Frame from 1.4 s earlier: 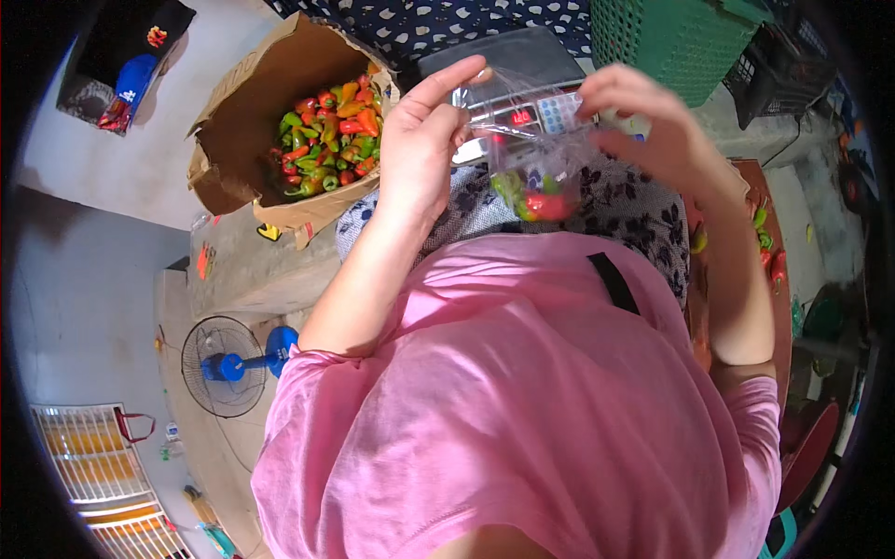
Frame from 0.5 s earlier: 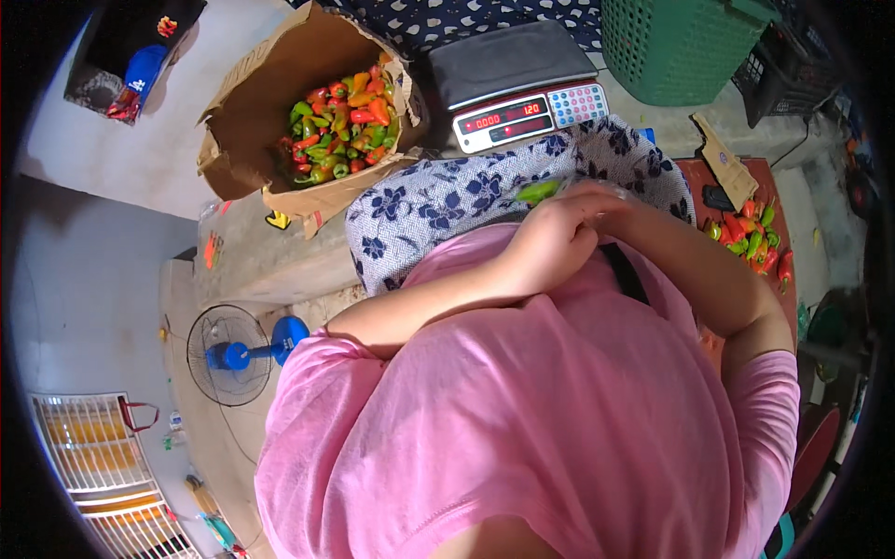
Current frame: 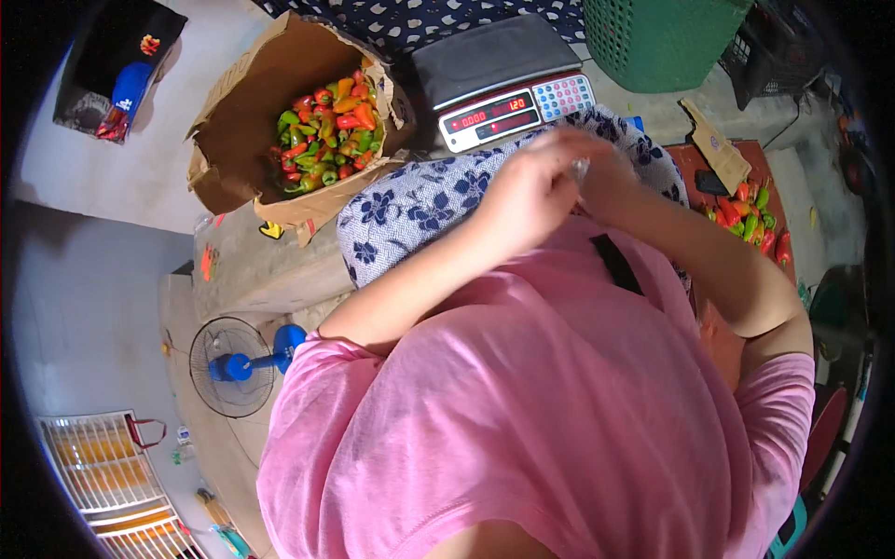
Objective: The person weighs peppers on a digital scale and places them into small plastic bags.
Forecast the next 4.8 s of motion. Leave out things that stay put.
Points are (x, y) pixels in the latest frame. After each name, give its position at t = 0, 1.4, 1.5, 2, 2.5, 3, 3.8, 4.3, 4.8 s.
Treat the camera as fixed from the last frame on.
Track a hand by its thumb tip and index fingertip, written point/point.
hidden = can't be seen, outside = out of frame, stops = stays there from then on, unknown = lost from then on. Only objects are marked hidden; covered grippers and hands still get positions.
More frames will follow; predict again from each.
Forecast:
clear plastic bag of peppers: (580, 175) (594, 207) (582, 201) (632, 190) (544, 208) (540, 221) (585, 145) (535, 193) (559, 142)
left hand: (558, 178)/(599, 150) (561, 230)/(539, 116) (583, 250)/(597, 180) (593, 214)/(603, 202) (533, 32)/(533, 3) (575, 153)/(571, 154) (537, 68)/(547, 94) (525, 149)/(561, 178) (550, 166)/(485, 80)
right hand: (550, 184)/(560, 169) (575, 170)/(577, 158) (567, 173)/(566, 160) (580, 249)/(551, 196) (530, 186)/(512, 179) (518, 220)/(507, 202) (607, 112)/(587, 87) (546, 147)/(518, 97) (611, 105)/(568, 96)

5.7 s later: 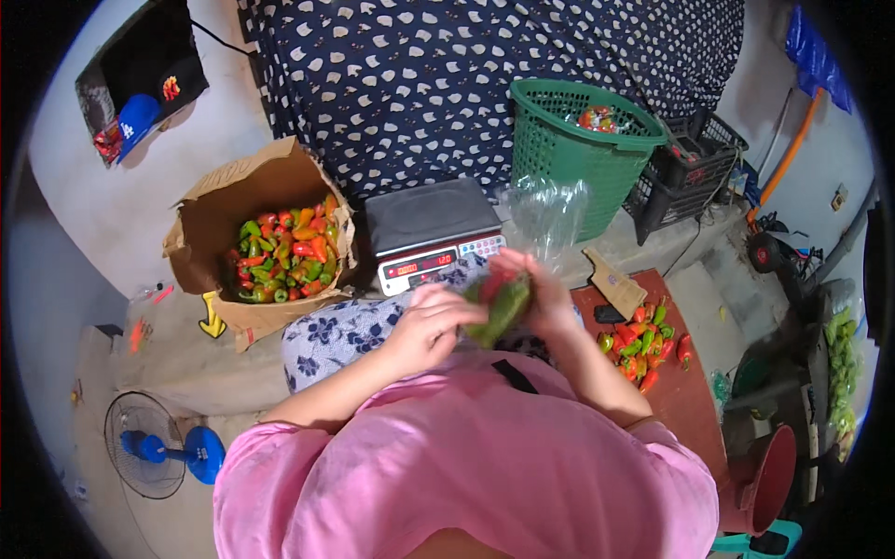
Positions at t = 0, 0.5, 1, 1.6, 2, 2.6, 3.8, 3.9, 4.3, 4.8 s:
clear plastic bag of peppers: (496, 305) (512, 365) (476, 378) (477, 382) (458, 356) (400, 371) (441, 324) (454, 344) (440, 199) (390, 238)
left hand: (452, 331)/(480, 315) (425, 281)/(435, 301) (429, 329)/(434, 283) (441, 374)/(435, 364) (415, 352)/(408, 348) (414, 311)/(418, 297) (409, 298)/(394, 305) (412, 310)/(397, 324) (439, 189)/(439, 217) (393, 243)/(422, 261)
right hand: (525, 255)/(499, 254) (463, 343)/(469, 349) (437, 363)/(443, 363) (429, 382)/(428, 382) (427, 325)/(418, 328) (417, 299)/(407, 300) (440, 309)/(432, 303) (445, 328)/(436, 324) (461, 206)/(461, 191) (421, 216)/(414, 210)

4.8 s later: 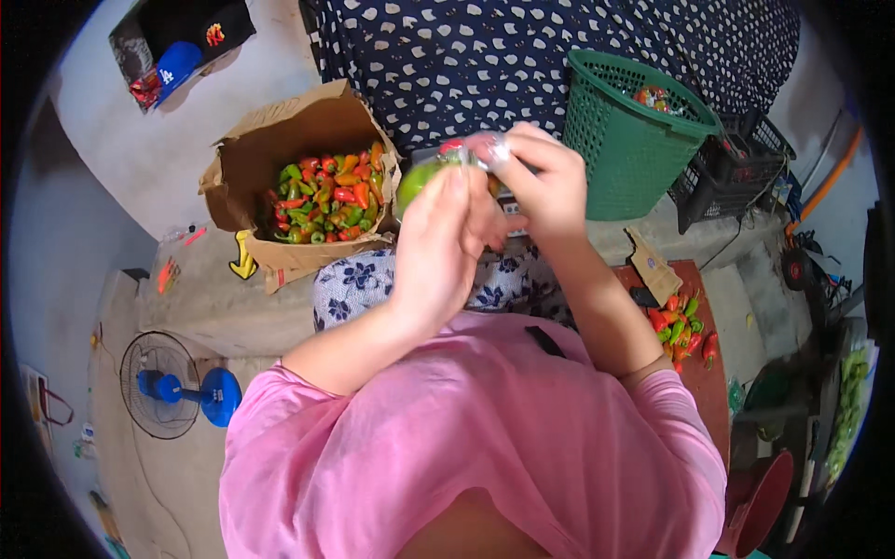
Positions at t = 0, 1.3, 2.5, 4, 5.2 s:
clear plastic bag of peppers: (450, 175) (473, 312) (519, 290) (524, 293) (474, 303)
left hand: (455, 178)/(482, 200) (538, 268)/(549, 258) (528, 255)/(522, 258) (475, 285)/(478, 275) (483, 291)/(482, 289)
right hand: (483, 159)/(476, 152) (540, 276)/(534, 275) (520, 262)/(522, 251) (480, 286)/(484, 272) (494, 287)/(497, 281)

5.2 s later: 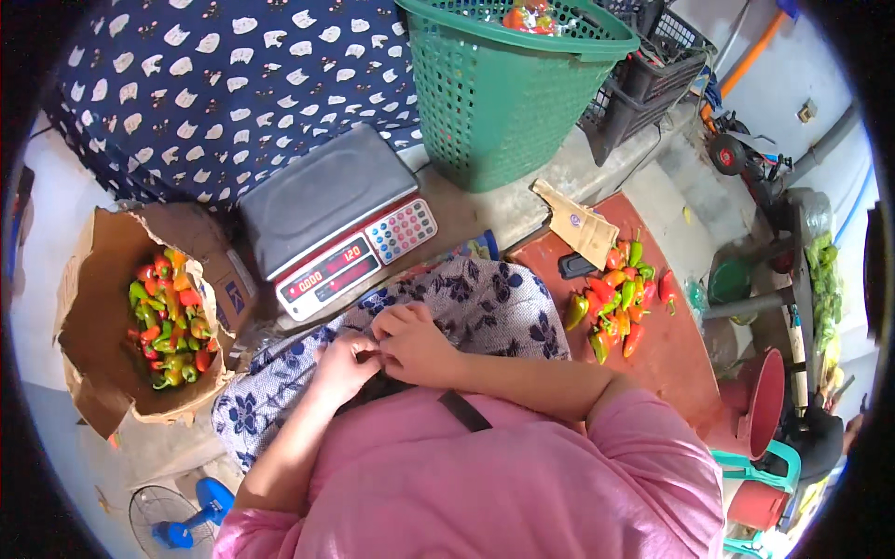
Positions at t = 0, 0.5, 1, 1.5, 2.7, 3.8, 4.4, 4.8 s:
clear plastic bag of peppers: (375, 387) (380, 381) (371, 388) (368, 392) (393, 366) (396, 359) (392, 363) (379, 374)
left hand: (380, 362)/(379, 356) (375, 358)/(375, 351) (379, 367)/(386, 359) (382, 375)/(386, 360) (392, 341)/(394, 336) (378, 335)/(386, 334) (386, 332)/(387, 336) (363, 335)/(355, 332)
right hand: (389, 361)/(389, 354) (388, 359)/(393, 354) (390, 370)/(393, 361) (391, 377)/(389, 369) (406, 339)/(402, 329) (394, 334)/(394, 326) (393, 340)/(399, 329) (392, 348)/(391, 340)

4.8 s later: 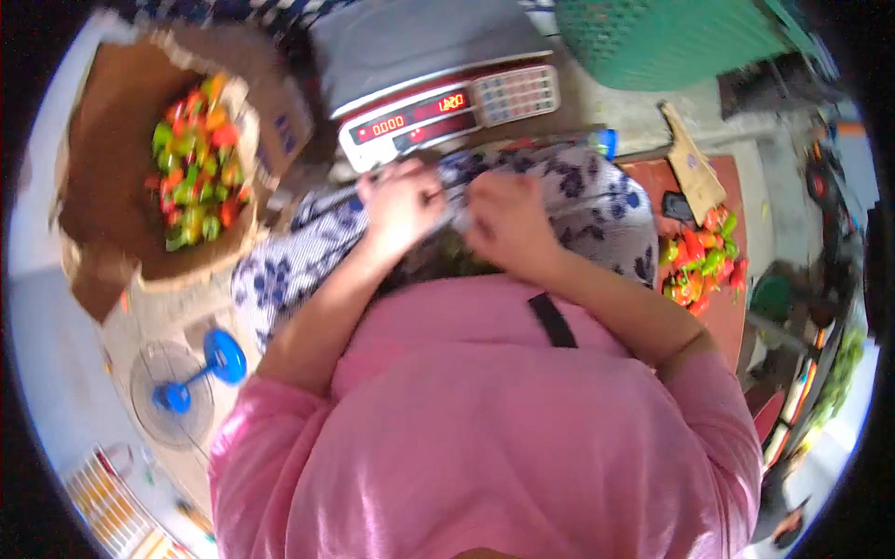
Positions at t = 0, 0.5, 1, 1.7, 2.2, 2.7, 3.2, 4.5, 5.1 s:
clear plastic bag of peppers: (450, 254) (454, 260) (453, 258) (458, 260) (451, 257) (458, 254) (459, 256) (484, 240) (477, 243)
left hand: (441, 202)/(432, 196) (450, 217)/(447, 211) (441, 221)/(443, 216) (441, 235)/(444, 220) (446, 235)/(442, 226) (445, 219)/(444, 218) (453, 230)/(453, 226) (467, 198)/(465, 190) (473, 196)/(469, 193)
right hand: (477, 227)/(480, 217) (458, 224)/(467, 206) (462, 224)/(463, 209) (465, 232)/(459, 220) (462, 232)/(453, 214) (466, 223)/(468, 211) (466, 223)/(466, 210) (489, 198)/(483, 191) (476, 225)/(479, 199)

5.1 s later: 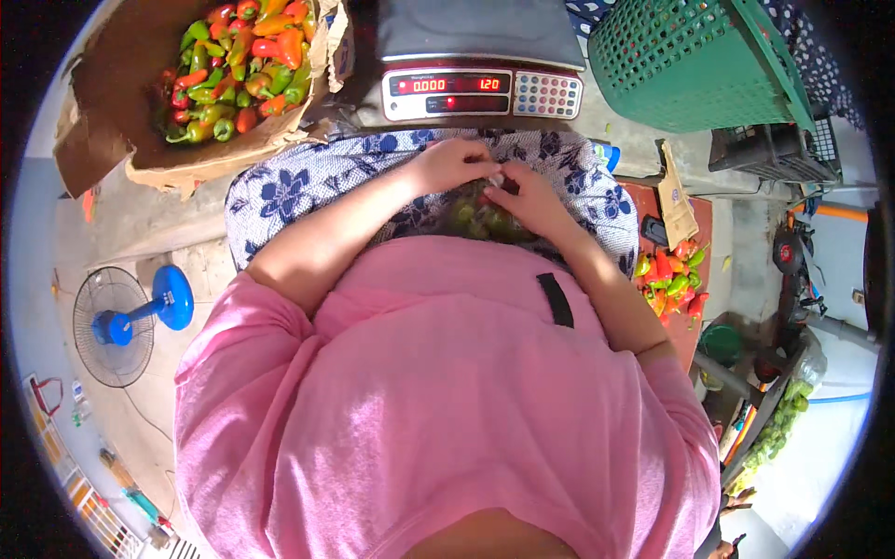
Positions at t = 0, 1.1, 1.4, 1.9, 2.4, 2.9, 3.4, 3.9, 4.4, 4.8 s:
clear plastic bag of peppers: (482, 214) (457, 222) (497, 224) (532, 235) (533, 235) (545, 234) (543, 233) (563, 234) hidden (798, 44)
left hand: (492, 170)/(484, 169) (507, 173)/(506, 165) (485, 187)/(486, 169) (481, 192)/(471, 180) (464, 190)/(470, 184) (465, 185)/(470, 176) (461, 195)/(481, 185) (479, 202)/(492, 175) (480, 192)/(487, 149) (476, 197)/(479, 170)
right hand: (488, 196)/(494, 175) (511, 190)/(502, 185) (500, 177)/(501, 170) (487, 189)/(492, 182) (477, 196)/(484, 183) (480, 199)/(483, 185) (483, 198)/(484, 184) (504, 189)/(509, 181) (679, 55)/(672, 48) (638, 117)/(603, 102)

